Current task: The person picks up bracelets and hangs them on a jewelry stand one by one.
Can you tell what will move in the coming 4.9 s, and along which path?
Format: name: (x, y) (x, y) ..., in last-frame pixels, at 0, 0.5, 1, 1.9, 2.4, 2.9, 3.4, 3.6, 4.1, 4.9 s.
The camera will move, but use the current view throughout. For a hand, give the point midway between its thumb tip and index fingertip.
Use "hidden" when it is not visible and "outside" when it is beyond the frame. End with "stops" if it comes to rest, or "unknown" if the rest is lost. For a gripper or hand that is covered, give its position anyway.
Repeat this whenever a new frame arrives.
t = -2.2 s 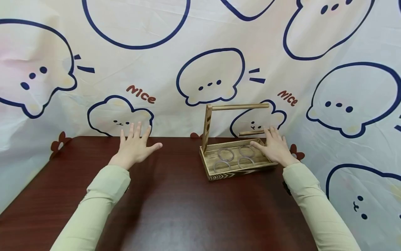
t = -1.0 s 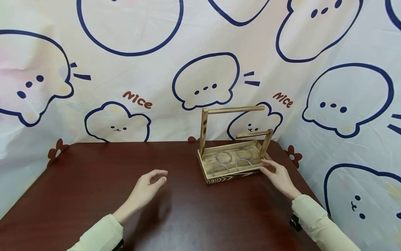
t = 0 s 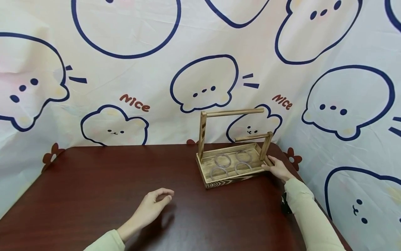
wooden jewelry stand: (232, 159) (232, 159) (232, 159) (231, 159) (229, 160) (223, 162) (214, 166) (210, 168) (199, 173) (190, 178)
translucent pale bangle: (243, 158) (243, 159) (244, 161) (244, 161) (242, 161) (236, 163) (228, 167) (225, 169) (216, 173) (209, 178)
translucent pale bangle: (243, 168) (242, 169) (239, 171) (239, 172) (238, 172) (231, 175) (223, 180) (219, 182) (209, 187) (201, 193)
left hand: (170, 194) (173, 196) (179, 191) (197, 165) (195, 165) (187, 170) (176, 176) (171, 177) (159, 184) (148, 192)

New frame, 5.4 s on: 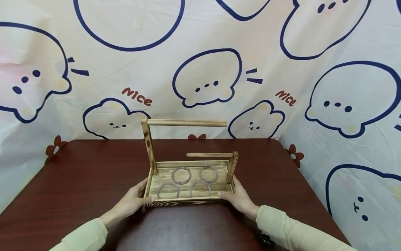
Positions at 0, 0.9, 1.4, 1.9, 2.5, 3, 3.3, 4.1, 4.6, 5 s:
translucent pale bangle: (209, 175) (210, 175) (210, 175) (210, 175) (210, 175) (210, 175) (213, 178) (216, 180) stops
left hand: (147, 188) (188, 180) (207, 182) (212, 178) (212, 178) (212, 176) (213, 177) (215, 179) stops

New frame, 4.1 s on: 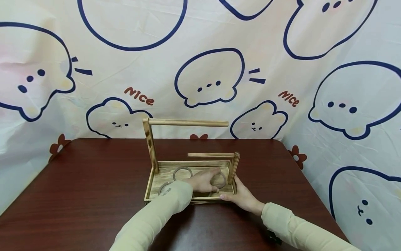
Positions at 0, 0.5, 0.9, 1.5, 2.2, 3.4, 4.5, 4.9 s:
translucent pale bangle: (217, 181) (217, 181) (218, 179) (217, 178) (210, 183) (189, 182) (180, 159) (187, 153)
left hand: (216, 179) (216, 180) (218, 177) (217, 177) (212, 182) (186, 180) (179, 158) (186, 152)

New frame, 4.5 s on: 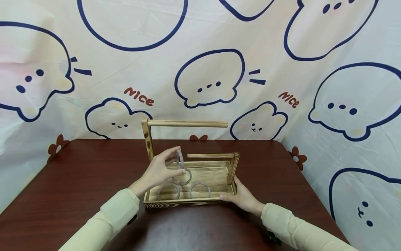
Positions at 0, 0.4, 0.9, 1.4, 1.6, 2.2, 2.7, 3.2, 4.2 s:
translucent pale bangle: (180, 160) (187, 154) (195, 154) (197, 153) (199, 153) (204, 154) (209, 154) (216, 155) (223, 159)
left hand: (179, 159) (186, 153) (193, 153) (195, 152) (197, 152) (202, 154) (208, 154) (213, 155) (220, 160)

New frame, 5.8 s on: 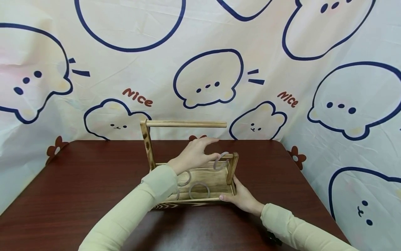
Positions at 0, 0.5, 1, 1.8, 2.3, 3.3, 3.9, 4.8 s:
left hand: (215, 147) (199, 140) (184, 151) (183, 179) (190, 186) (196, 188) (199, 185) (203, 185)

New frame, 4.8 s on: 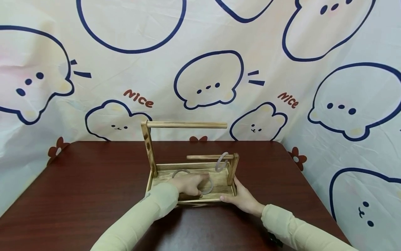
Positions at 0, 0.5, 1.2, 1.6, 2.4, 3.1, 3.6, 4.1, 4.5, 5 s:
translucent pale bangle: (204, 185) (203, 185) (203, 182) (201, 182) (201, 183) (198, 183) (191, 181) (185, 176) (181, 172) (180, 163)
left hand: (203, 185) (203, 186) (203, 180) (202, 182) (200, 182) (196, 180) (190, 179) (183, 173) (178, 169) (178, 162)

